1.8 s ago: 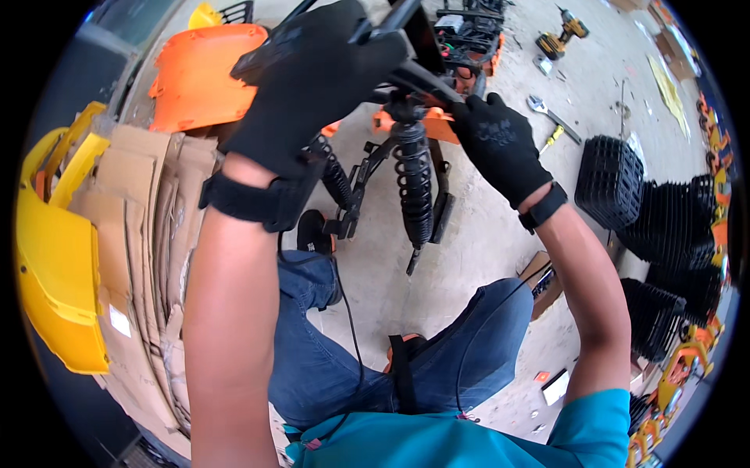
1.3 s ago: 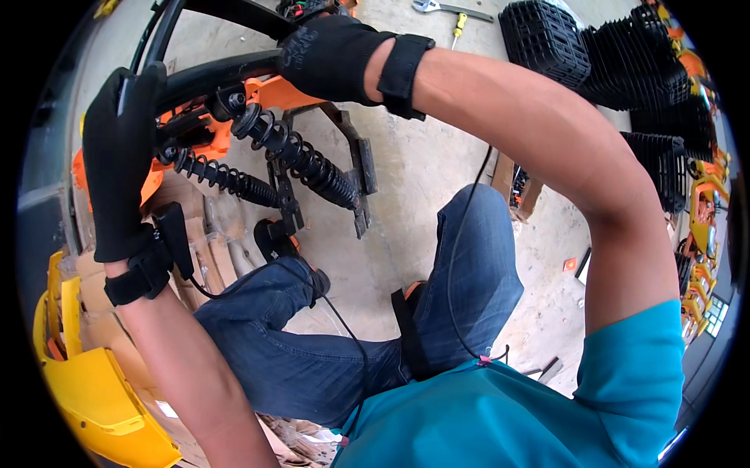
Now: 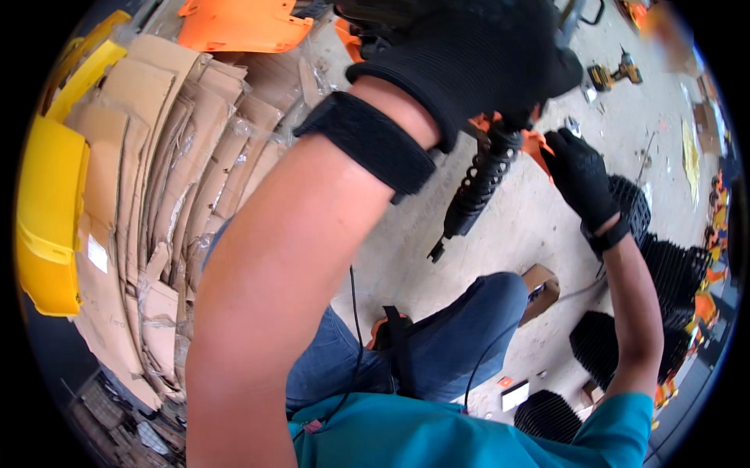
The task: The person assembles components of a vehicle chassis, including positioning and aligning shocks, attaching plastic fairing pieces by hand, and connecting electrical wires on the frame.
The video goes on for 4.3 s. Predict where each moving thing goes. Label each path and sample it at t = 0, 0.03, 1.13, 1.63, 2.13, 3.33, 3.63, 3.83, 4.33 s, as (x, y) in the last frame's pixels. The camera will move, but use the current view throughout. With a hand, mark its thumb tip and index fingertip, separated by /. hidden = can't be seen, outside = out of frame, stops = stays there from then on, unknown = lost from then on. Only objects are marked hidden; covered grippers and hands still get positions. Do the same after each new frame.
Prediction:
long orange plastic side fairing: (527, 140) (526, 139) (539, 152) (478, 119) (501, 133) (512, 133) stops
black coil-spring shock absorber: (478, 187) (478, 187) (478, 187) (498, 181) (517, 175) (521, 181) (523, 185) (527, 188) (529, 185)
left hand: (566, 62)/(526, 42) (562, 55)/(520, 37) (588, 70)/(525, 46) (614, 84)/(561, 15) (476, 124)/(499, 146) (499, 119)/(515, 151) (498, 121)/(516, 147) (502, 128)/(512, 147) (511, 127)/(517, 148)
right hand: (550, 155)/(552, 148) (547, 151)/(549, 144) (566, 159)/(576, 127) (478, 164)/(487, 149) (485, 182)/(497, 170) (484, 197)/(496, 173) (485, 204)/(494, 181) (483, 211)/(497, 186) (486, 212)/(498, 189)

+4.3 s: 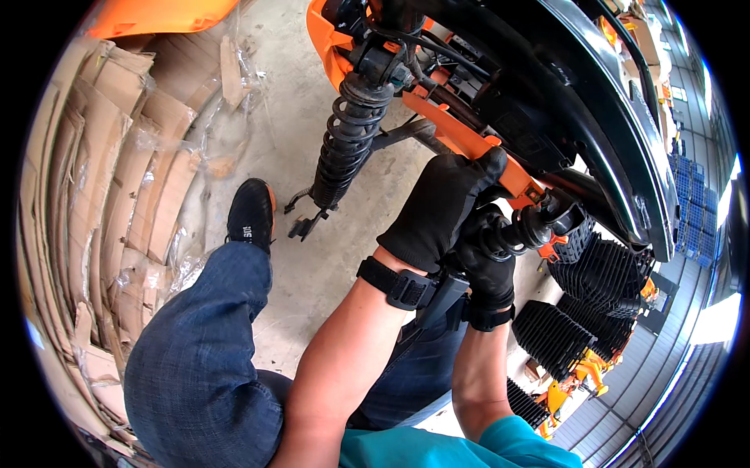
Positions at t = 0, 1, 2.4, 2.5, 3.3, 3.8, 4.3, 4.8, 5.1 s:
long orange plastic side fairing: (506, 171) (481, 168) (496, 178) (495, 169) (493, 184) (472, 180) (460, 166) (536, 221) (535, 229)
black coil-spring shock absorber: (513, 232) (495, 237) (495, 244) (492, 243) (475, 229) (475, 218) (476, 218) (481, 216) (483, 222)
left hand: (505, 161)/(499, 178) (431, 103)/(437, 113) (422, 93)/(427, 96) (408, 90)/(416, 93) (400, 75)/(431, 79) (419, 89)/(442, 95) (419, 92)/(436, 94) (480, 196)/(518, 167) (484, 179)/(520, 161)
right hand: (450, 248)/(467, 222) (467, 223)/(478, 216) (480, 227)/(487, 217) (475, 224)/(485, 214) (450, 227)/(469, 211) (439, 239)/(474, 207) (448, 235)/(479, 204) (452, 224)/(468, 203) (455, 226)/(472, 208)

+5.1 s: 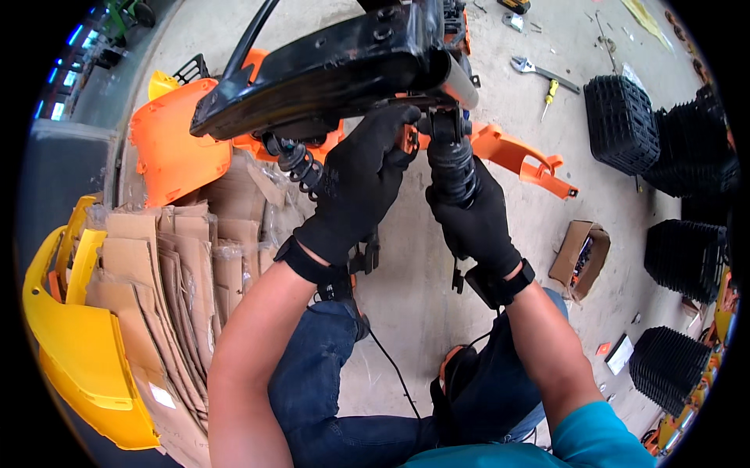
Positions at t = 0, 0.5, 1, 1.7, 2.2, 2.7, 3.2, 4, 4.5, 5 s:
long orange plastic side fairing: (492, 146) (487, 136) (496, 139) (504, 137) (512, 141) (513, 145) (519, 143) (465, 143) (541, 151) (539, 150)
black coil-spring shock absorber: (454, 175) (459, 181) (465, 184) (469, 186) (475, 189) (476, 190) (475, 194) (478, 195) stops
left hand: (402, 145)/(412, 109) (405, 129)/(402, 114) (408, 134)/(407, 111) (424, 135)/(419, 114) (432, 144)/(439, 120) (430, 132)/(446, 104) (436, 141)/(444, 116) (450, 122)/(446, 99) (443, 119)/(432, 107) (432, 107)/(419, 90)
right hand: (434, 194)/(441, 170) (436, 195)/(444, 175) (443, 199)/(447, 173) (444, 202)/(447, 171) (449, 206)/(452, 180) (450, 206)/(452, 180) (494, 147)/(474, 129) (476, 151)/(488, 127) (499, 143)/(498, 128) (489, 148)/(492, 135)

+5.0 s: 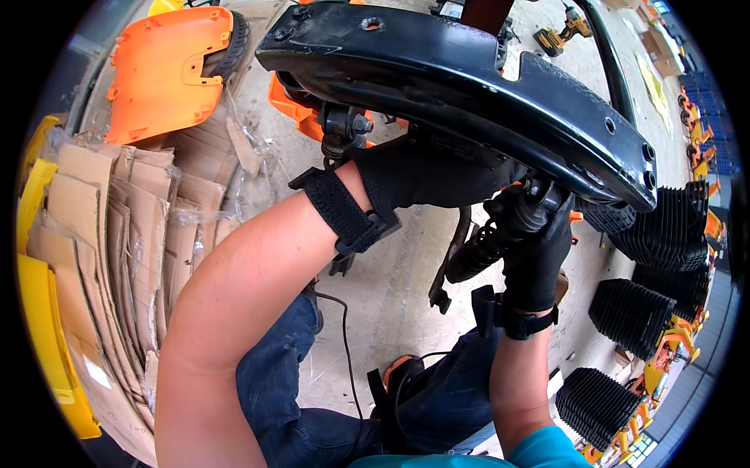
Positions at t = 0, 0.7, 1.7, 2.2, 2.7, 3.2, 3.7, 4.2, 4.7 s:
long orange plastic side fairing: (574, 216) (574, 214) (573, 225) (576, 227) (576, 227) (575, 223) (572, 216) (566, 200) (531, 168)
black coil-spring shock absorber: (498, 234) (496, 237) (496, 232) (495, 240) (494, 242) (491, 237) (487, 233) (481, 224) (476, 216)
left hand: (491, 137)/(490, 117) (507, 169)/(502, 166) (506, 188)/(521, 164) (524, 162)/(542, 161) (502, 157)/(514, 134) (508, 149)/(525, 141) (506, 170)/(519, 145) (503, 170)/(507, 153) (468, 153)/(467, 151)
right hand: (523, 194)/(526, 180) (511, 200)/(527, 186) (506, 194)/(531, 180) (504, 200)/(522, 189) (508, 205)/(529, 187) (497, 203)/(527, 184) (498, 191)/(536, 169) (523, 184)/(539, 155) (552, 176)/(537, 158)

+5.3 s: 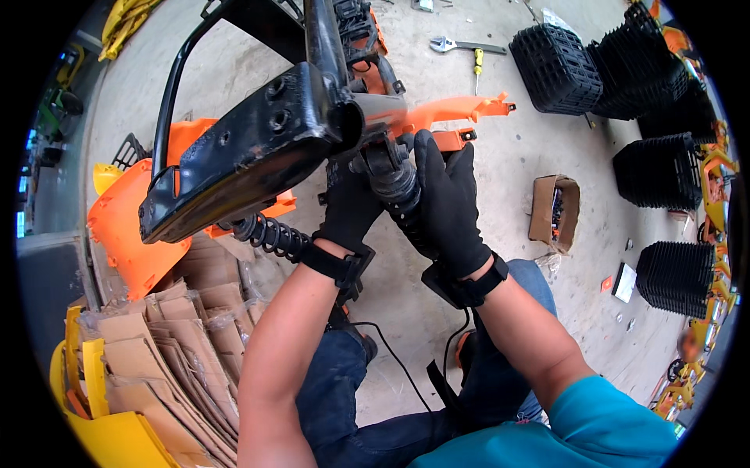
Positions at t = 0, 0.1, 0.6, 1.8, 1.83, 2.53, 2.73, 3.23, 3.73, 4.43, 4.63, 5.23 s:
long orange plastic side fairing: (428, 117) (428, 117) (437, 124) (603, 142) (605, 143) outside outside (115, 203) (130, 245) stops
orange rear panel with tail light: (217, 164) (217, 164) (217, 164) (217, 164) (217, 164) (217, 164) (217, 164) (217, 164) (217, 164) (217, 164) (217, 164) (295, 120)
black coil-spring shock absorber: (404, 201) (405, 202) (470, 226) stops
left hand: (367, 140)/(383, 164) (377, 153)/(383, 167) (335, 204)/(278, 78) (487, 182)/(483, 136) (487, 187)/(486, 140) (624, 257)/(655, 216) (355, 233)/(115, 146) (162, 268)/(167, 267) (117, 286)/(126, 276) (307, 250)/(279, 211) (310, 214)/(288, 197) (309, 163)/(301, 160)
right hand: (420, 138)/(423, 135) (421, 138)/(417, 133) (435, 141)/(423, 134) (657, 177)/(658, 172) (657, 179)/(661, 174) (686, 117)/(709, 113) unknown

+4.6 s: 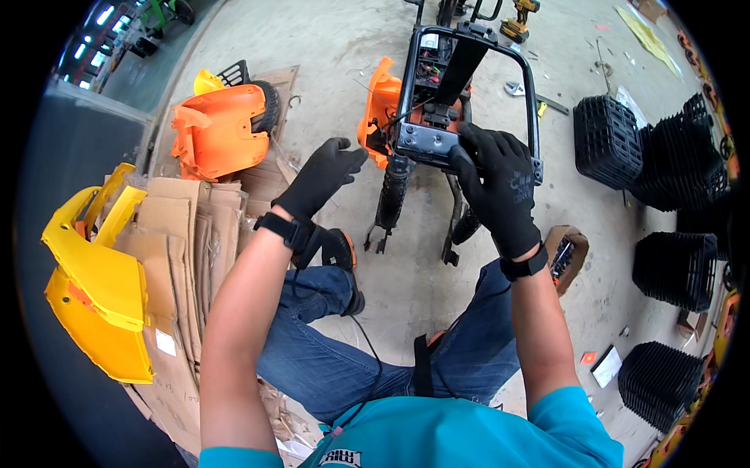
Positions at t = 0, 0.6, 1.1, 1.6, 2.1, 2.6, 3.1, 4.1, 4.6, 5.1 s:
orange rear panel with tail light: (380, 111) (378, 99) (346, 53) (347, 62) (370, 74) (398, 81) (392, 92) (404, 92) (519, 66) (301, 5)
left hand: (367, 153)/(356, 143) (379, 129)/(374, 128) (337, 91)/(336, 85) (340, 90)/(351, 85) (345, 78)/(362, 83) (378, 113)/(376, 97) (339, 105)/(358, 108) (357, 146)/(364, 121) (385, 70)/(399, 90) (384, 115)/(380, 56)
right hand: (459, 153)/(466, 128) (460, 156)/(465, 130) (464, 156)/(468, 131) (461, 156)/(468, 133) (462, 158)/(470, 131) (497, 144)/(509, 117) (499, 103)/(496, 98) (450, 121)/(457, 115) (553, 104)/(560, 103) (258, 129)/(231, 96)

